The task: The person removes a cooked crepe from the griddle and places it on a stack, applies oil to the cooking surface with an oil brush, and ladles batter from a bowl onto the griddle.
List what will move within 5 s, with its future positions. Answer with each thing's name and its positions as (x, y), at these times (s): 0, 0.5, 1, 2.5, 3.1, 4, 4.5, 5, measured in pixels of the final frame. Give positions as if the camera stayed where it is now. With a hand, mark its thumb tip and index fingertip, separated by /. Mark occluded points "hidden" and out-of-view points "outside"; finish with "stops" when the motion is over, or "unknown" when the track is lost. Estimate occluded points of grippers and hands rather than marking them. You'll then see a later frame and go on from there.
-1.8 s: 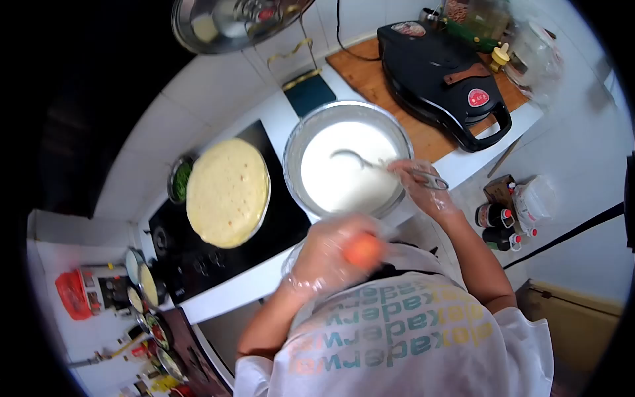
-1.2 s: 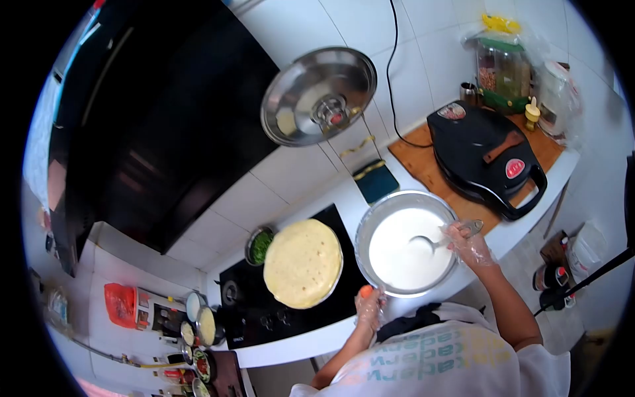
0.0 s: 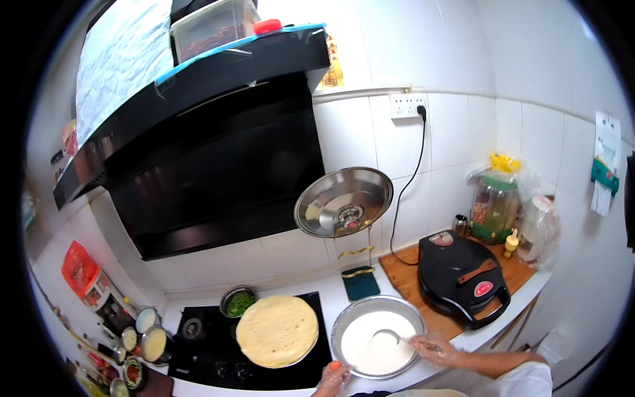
metal ladle: (401, 340) (399, 349) (378, 341) (416, 340) (384, 350) (393, 326) (397, 353) (391, 329)
right hand: (419, 347)/(413, 344) (406, 360)/(404, 351) (398, 351)/(391, 345) (424, 348)/(421, 347) (398, 360)/(393, 358) (408, 335)/(401, 331) (421, 362)/(412, 358) (409, 341)/(402, 337)

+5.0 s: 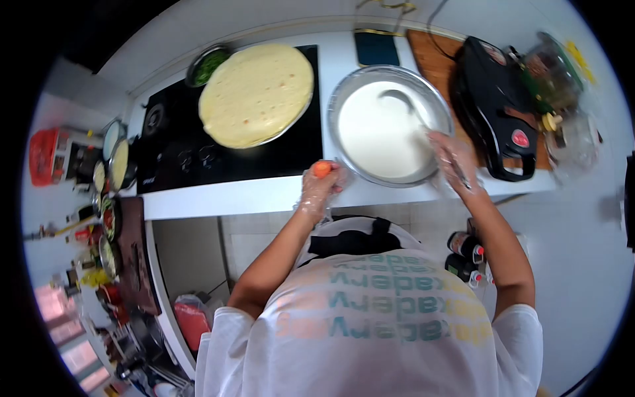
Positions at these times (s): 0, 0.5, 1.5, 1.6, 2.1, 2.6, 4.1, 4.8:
metal ladle: (421, 121) (424, 169) (407, 154) (422, 163) (432, 116) (432, 164) (438, 119) (437, 129)
right hand: (438, 150)/(431, 139) (446, 197)/(436, 187) (429, 184)/(420, 174) (446, 191)/(437, 180) (444, 138)/(441, 130) (452, 189)/(444, 180) (445, 138)/(443, 130) (446, 151)/(442, 139)

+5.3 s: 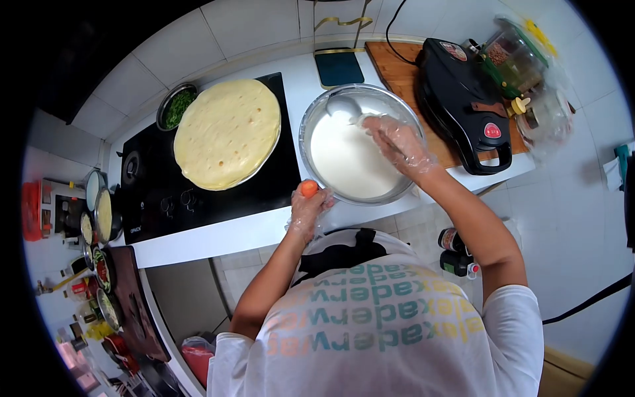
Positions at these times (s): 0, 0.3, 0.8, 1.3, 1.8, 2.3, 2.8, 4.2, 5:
metal ladle: (361, 121) (354, 167) (389, 123) (361, 147) (389, 168) (392, 176) stops
small orange-red fruit: (309, 188) (308, 188) (308, 189) (308, 189) (289, 195) (332, 198) (357, 199) (396, 191) hidden
left hand: (327, 188)/(321, 188) (328, 189)/(323, 186) (329, 190)/(321, 188) (327, 190)/(322, 188) (311, 196)/(303, 195) (352, 205)/(342, 195) (378, 206)/(365, 198) (408, 200)/(398, 186) (472, 350)/(485, 329)
right hand: (372, 132)/(367, 129) (373, 188)/(361, 181) (404, 139)/(398, 129) (381, 170)/(371, 157) (416, 174)/(414, 183) (423, 234)/(423, 237) (521, 328)/(569, 292) unknown

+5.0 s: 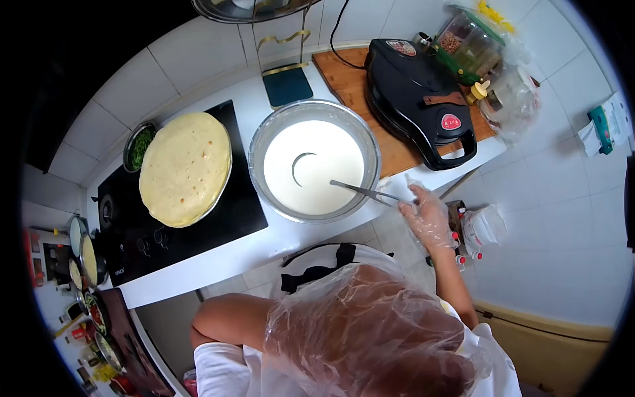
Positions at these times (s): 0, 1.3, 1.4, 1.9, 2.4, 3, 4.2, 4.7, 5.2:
metal ladle: (349, 187) (344, 180) (343, 180) (353, 185) (348, 146) (365, 181) (361, 153) (328, 186) (350, 173)
left hand: (428, 371)/(436, 351) (429, 364)/(427, 346) (428, 359)/(426, 341) (273, 206)/(265, 204) (266, 207)/(261, 204) (267, 207)/(263, 204) (269, 206)/(263, 204) stops
right hand: (405, 204)/(415, 189) (384, 183)/(380, 178) (383, 185)/(379, 180) (391, 201)/(383, 195) (370, 168)/(363, 160) (407, 206)/(397, 197) (391, 185)/(384, 172) (371, 210)/(357, 201) (389, 201)/(380, 190)

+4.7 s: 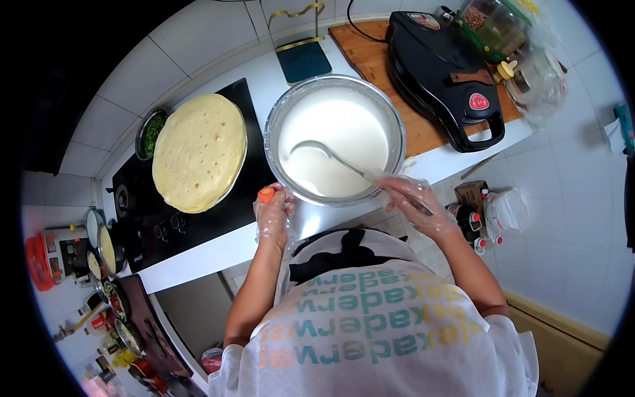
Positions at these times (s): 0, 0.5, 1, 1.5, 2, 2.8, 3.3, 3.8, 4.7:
metal ladle: (349, 167) (375, 152) (381, 161) (384, 163) (389, 160) (363, 136) (384, 167) (359, 157) (361, 159)
small orange-red fruit: (266, 195) (269, 193) (275, 195) (268, 199) (273, 186) (271, 204) (279, 216) (310, 215) (305, 215)
left hand: (286, 189)/(281, 187) (291, 188)/(285, 187) (296, 191)/(288, 189) (283, 186)/(283, 185) (286, 172)/(292, 168) (289, 195)/(284, 193) (292, 212)/(282, 215) (318, 211)/(309, 212) (314, 209)/(303, 212)
right hand: (395, 197)/(381, 186) (415, 188)/(405, 175) (420, 193)/(413, 180) (421, 194)/(415, 181) (425, 196)/(419, 181) (386, 181)/(383, 164) (421, 219)/(411, 208) (383, 211)/(370, 199) (468, 262)/(465, 265)

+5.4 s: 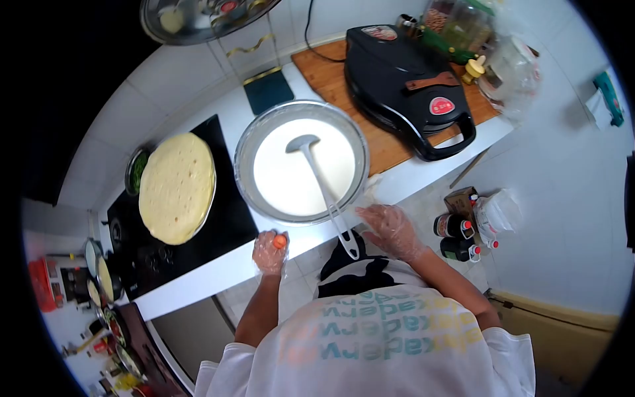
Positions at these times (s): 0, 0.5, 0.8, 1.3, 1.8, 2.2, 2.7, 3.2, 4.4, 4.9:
metal ladle: (320, 184) (332, 158) (330, 154) (346, 180) (327, 176) (351, 161) (324, 177) (353, 157) (331, 149) (310, 137)
right hand: (369, 230)/(359, 211) (348, 216)/(343, 203) (358, 187)/(352, 173) (390, 208)/(381, 197) (372, 198)/(361, 188) (390, 193)/(382, 180) (363, 209)/(349, 197) (393, 193)/(383, 180) (355, 190)/(347, 177) (318, 162)/(311, 151)

